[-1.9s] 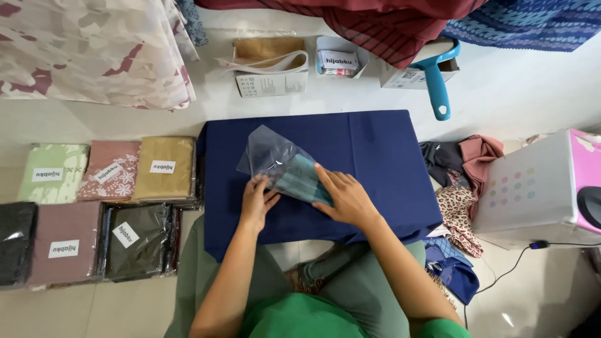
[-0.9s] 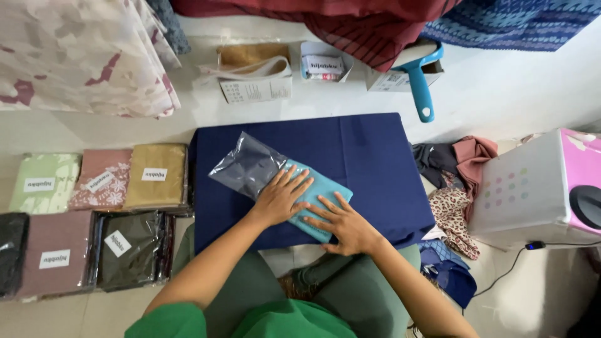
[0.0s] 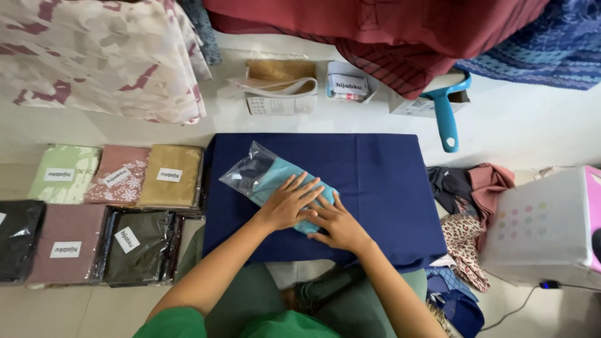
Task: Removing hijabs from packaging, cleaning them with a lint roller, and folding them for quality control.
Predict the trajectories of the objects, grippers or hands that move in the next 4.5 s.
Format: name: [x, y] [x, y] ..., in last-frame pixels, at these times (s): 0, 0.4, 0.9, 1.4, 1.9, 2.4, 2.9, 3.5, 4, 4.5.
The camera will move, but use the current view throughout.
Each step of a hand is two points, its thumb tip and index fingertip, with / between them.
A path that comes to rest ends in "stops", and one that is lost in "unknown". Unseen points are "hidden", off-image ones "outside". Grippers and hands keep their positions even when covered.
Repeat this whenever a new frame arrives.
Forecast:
folded teal hijab: [296, 194] [284, 191] [264, 179] [265, 181] [286, 195] [289, 195] [305, 183] stops
clear plastic bag: [277, 186] [274, 187] [275, 184] [278, 189] [297, 195] [301, 196] [302, 192] [321, 182] stops
white hijabku label card: [349, 85] [349, 85] [349, 85] [349, 85] [349, 85] [349, 85] [349, 85] [349, 85] [341, 75] [344, 75]
left hand: [317, 216]/[323, 187] [308, 207]/[312, 179] [307, 210]/[314, 180] [284, 180]/[286, 163] [297, 195]/[279, 175] [291, 193]/[278, 169] [265, 172]/[267, 155] [291, 218]/[288, 199] [266, 189]/[256, 176] [265, 189]/[257, 176]
right hand: [310, 235]/[307, 216] [306, 223]/[300, 212] [291, 209]/[295, 203] [301, 217]/[296, 207] [316, 185]/[318, 170] [296, 198]/[311, 173] [334, 173]/[330, 158] [358, 211]/[354, 210] [349, 88]/[349, 75] [350, 86]/[355, 77]

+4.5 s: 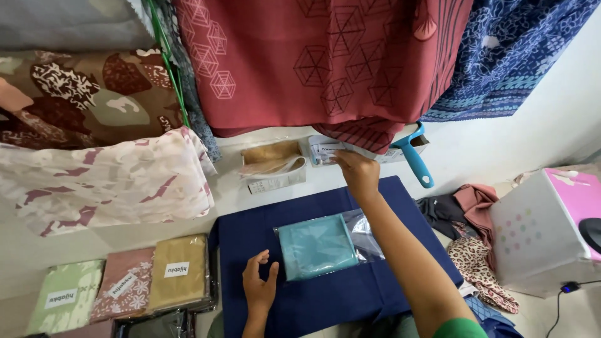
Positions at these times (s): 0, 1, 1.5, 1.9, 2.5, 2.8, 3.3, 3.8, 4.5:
clear plastic bag: [330, 244] [330, 244] [330, 244] [330, 244] [325, 245] [323, 246] [320, 246] stops
white hijabku label card: [329, 151] [370, 225] [373, 207] [366, 240] [350, 232] [342, 239] [332, 245] [333, 246] [324, 249]
left hand: [278, 264]/[268, 253] [280, 266]/[271, 258] [280, 267]/[271, 258] [277, 262]/[271, 255] [351, 244]/[340, 227] [351, 245]/[342, 226] [330, 260]/[317, 230] stops
right hand: [336, 159]/[339, 151] [377, 225]/[381, 214] [380, 208]/[382, 208] [374, 237]/[372, 233] [360, 231]/[361, 229] [348, 238]/[349, 235] [340, 244]/[340, 240] [344, 245]/[344, 241] [326, 247]/[342, 243]

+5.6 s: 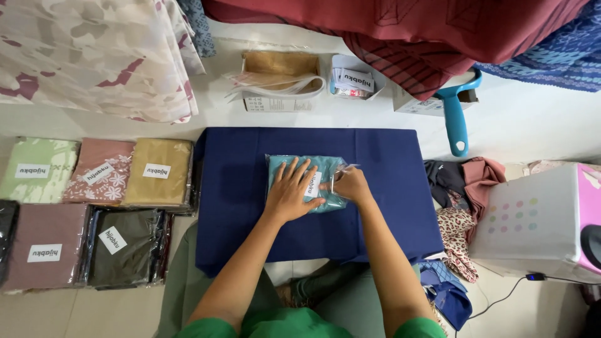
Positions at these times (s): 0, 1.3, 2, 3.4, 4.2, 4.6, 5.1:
folded teal hijab: [306, 184] [305, 180] [305, 180] [329, 182] [324, 185] [324, 186] [326, 177]
clear plastic bag: [314, 184] [319, 180] [320, 181] [330, 198] [325, 188] [325, 187] [327, 179]
left hand: [324, 201]/[315, 167] [321, 196]/[313, 165] [328, 180]/[313, 166] [305, 226]/[304, 225] [295, 209]/[292, 217] [295, 210]/[290, 204] [335, 177]/[326, 154]
right hand: [325, 181]/[337, 184] [381, 163]/[359, 168] [366, 193]/[369, 186] [355, 227]/[351, 225] [353, 209]/[352, 214] [352, 210]/[352, 216] [356, 203]/[361, 198]

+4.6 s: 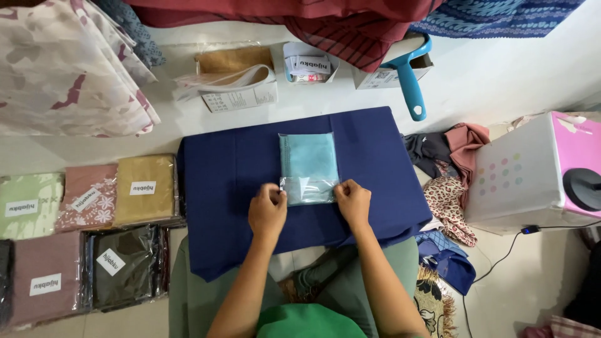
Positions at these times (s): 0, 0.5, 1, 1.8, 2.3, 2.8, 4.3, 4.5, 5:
folded teal hijab: [309, 169] [310, 161] stops
clear plastic bag: [309, 170] [310, 161] stops
left hand: [283, 196]/[278, 192] [318, 158]/[306, 138] [313, 155]/[308, 133] [311, 154]/[307, 133] [311, 154]/[307, 133] [311, 155]/[307, 133] [309, 157]/[305, 134] [308, 152]/[303, 131] [302, 193]/[300, 178]
right hand: [340, 188]/[341, 194] [342, 180]/[346, 174] [312, 152]/[315, 130] [311, 152]/[314, 131] [311, 152]/[313, 132] [311, 151]/[313, 132] [309, 151]/[311, 133] [310, 148]/[311, 132] [318, 159]/[323, 132]

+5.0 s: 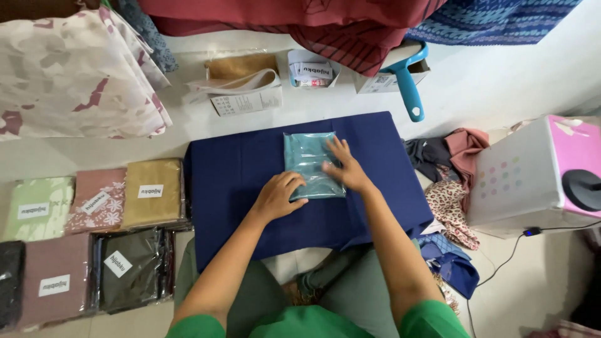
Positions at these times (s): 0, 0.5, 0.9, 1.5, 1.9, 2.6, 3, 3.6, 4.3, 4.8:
folded teal hijab: [314, 166] [315, 164] [312, 191] [306, 183] [304, 181] [302, 198] [150, 253] [110, 286] [139, 265] [139, 265]
clear plastic bag: [314, 166] [315, 164] [312, 191] [306, 183] [304, 181] [302, 198] [150, 253] [110, 286] [139, 265] [139, 265]
white hijabku label card: hidden hidden [312, 185] hidden hidden [300, 192] [159, 240] [119, 278] [127, 274] [127, 274]
left hand: [307, 201]/[305, 186] [302, 187]/[293, 159] [289, 170]/[271, 149] [306, 178]/[302, 156] [305, 176]/[300, 156] [299, 178]/[290, 167] [155, 233]/[144, 233] [113, 283]/[121, 294] [102, 281]/[110, 304] [286, 163]/[265, 151]
right hand: [322, 168]/[327, 142] [335, 169]/[338, 164] [328, 159]/[338, 154] [309, 176]/[314, 155] [307, 175]/[311, 155] [342, 169]/[346, 151] [341, 166]/[340, 154] [334, 168]/[331, 160] [336, 168]/[333, 161] [443, 180]/[442, 172]

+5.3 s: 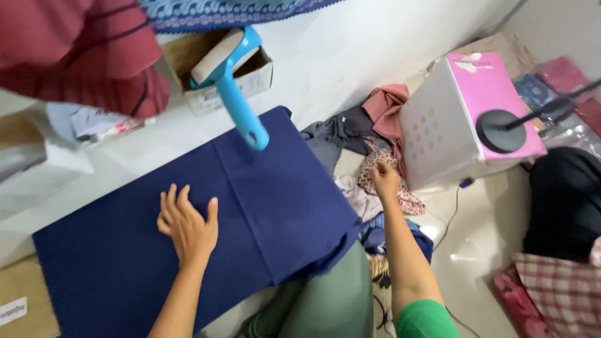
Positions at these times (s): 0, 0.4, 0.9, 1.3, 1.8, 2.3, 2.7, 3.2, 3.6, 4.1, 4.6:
dusty pink hijab: [387, 111] [387, 111] [379, 107] [396, 121] [358, 166] [359, 228] [359, 214] [268, 181] [217, 258] [220, 239] [209, 261]
left hand: [214, 201]/[187, 188] [211, 203]/[186, 191] [210, 203]/[185, 193] [214, 199]/[191, 191] [208, 195]/[193, 186] [336, 228]/[325, 194] [329, 186]/[346, 191] [142, 175]/[163, 160] [39, 320]/[46, 304] [98, 270]/[79, 272] [100, 299]/[89, 290]
right hand: [373, 169]/[377, 162] [370, 132]/[373, 116] [386, 120]/[386, 118] [433, 87]/[430, 97] [368, 144]/[364, 138] [335, 219]/[331, 213] [390, 228]/[393, 211] [378, 216]/[375, 200] [276, 197]/[273, 163] [258, 248]/[248, 232] [314, 314]/[297, 328]

